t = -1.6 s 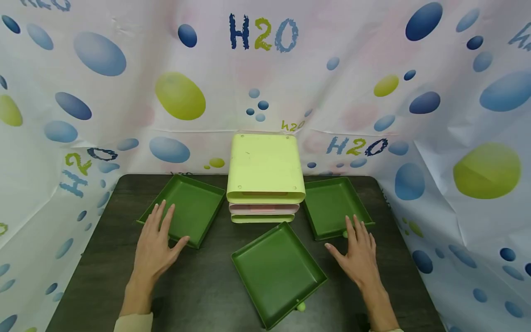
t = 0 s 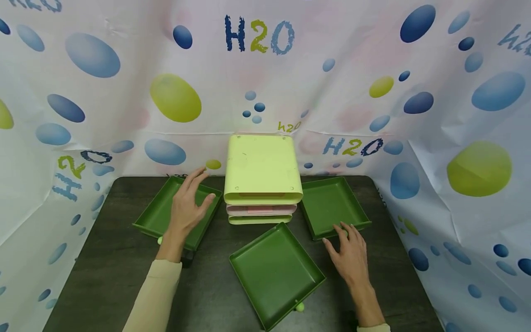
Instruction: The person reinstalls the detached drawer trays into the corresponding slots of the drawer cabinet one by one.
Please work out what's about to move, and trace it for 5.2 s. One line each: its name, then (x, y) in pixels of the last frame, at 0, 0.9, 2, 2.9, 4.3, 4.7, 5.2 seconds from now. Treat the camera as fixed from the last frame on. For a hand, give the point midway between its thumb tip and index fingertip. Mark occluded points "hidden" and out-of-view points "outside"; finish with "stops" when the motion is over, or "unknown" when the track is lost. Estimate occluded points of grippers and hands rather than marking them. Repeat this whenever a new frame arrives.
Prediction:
green drawer tray with knob: (332, 207) (332, 207) (332, 207) (332, 207) (336, 206) (340, 211) (343, 214)
left hand: (210, 184) (224, 179) (228, 172) (233, 164) stops
right hand: (329, 234) (332, 233) (340, 232) (342, 225) (349, 223) (354, 230) (357, 236)

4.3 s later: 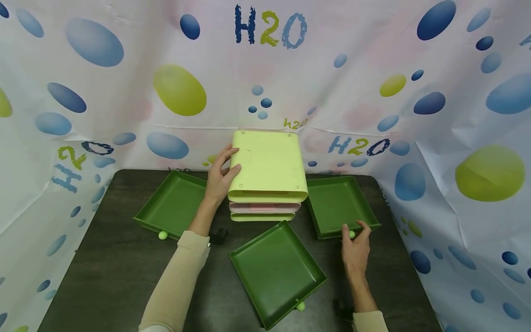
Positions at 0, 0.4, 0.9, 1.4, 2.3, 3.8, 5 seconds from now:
green drawer tray with knob: (341, 207) (345, 212) (348, 215) (347, 225) (344, 240) (306, 253) (282, 247)
right hand: (353, 224) (358, 231) (362, 238) (362, 249) (361, 268) (322, 286) (293, 289)

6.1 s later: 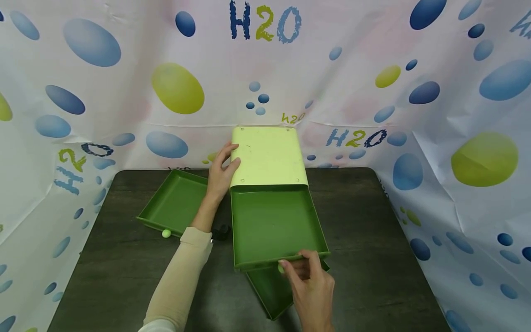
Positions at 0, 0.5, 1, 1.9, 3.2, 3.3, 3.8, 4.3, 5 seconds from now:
green drawer tray with knob: (276, 226) (275, 222) (273, 216) (272, 208) (270, 199) (269, 199) (269, 196) stops
right hand: (287, 259) (285, 250) (285, 239) (281, 224) (281, 206) (282, 206) (280, 200) (279, 197) (274, 194)

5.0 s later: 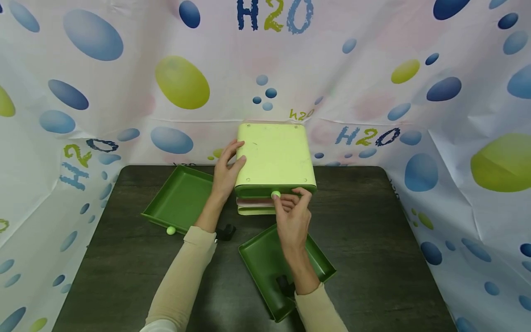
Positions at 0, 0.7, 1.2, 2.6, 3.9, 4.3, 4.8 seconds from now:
right hand: (281, 194) (276, 196) (279, 200) (290, 218) (289, 236) (294, 239) (299, 244)

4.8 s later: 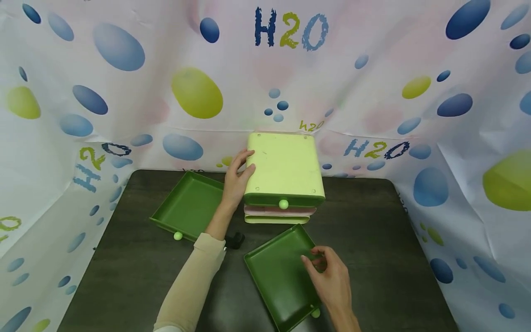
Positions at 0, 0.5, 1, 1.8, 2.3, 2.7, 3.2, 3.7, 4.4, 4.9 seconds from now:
right hand: (306, 254) (307, 259) (307, 264) (317, 276) (321, 278) (326, 280) (328, 282) (325, 286) (326, 293) (325, 295)

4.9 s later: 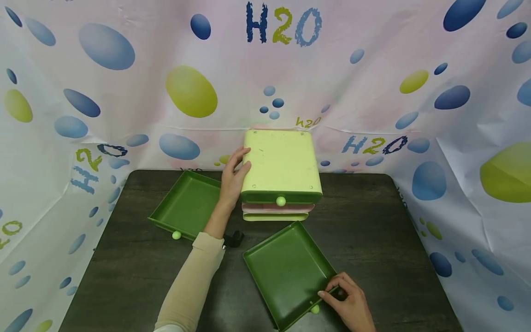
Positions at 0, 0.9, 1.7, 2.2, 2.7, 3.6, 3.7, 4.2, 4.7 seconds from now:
green drawer tray with knob: (291, 274) (291, 273) (288, 274) (288, 272) (288, 267) (291, 263) (292, 262) (295, 261) (294, 256)

